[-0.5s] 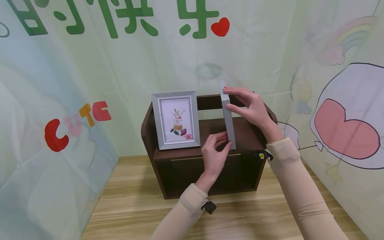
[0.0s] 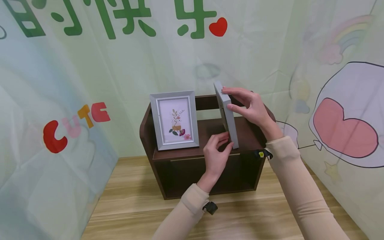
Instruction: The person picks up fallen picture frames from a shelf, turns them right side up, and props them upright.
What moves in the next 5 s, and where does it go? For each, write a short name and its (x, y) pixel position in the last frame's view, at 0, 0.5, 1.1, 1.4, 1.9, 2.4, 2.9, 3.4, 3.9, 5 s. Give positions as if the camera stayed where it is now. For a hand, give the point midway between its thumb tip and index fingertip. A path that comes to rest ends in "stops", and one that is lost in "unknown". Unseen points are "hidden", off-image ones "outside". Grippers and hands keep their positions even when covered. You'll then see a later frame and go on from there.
left hand: (223, 138) (221, 138) (221, 138) (221, 137) (214, 138) (204, 136) (200, 136) (200, 136) (202, 134) (220, 126)

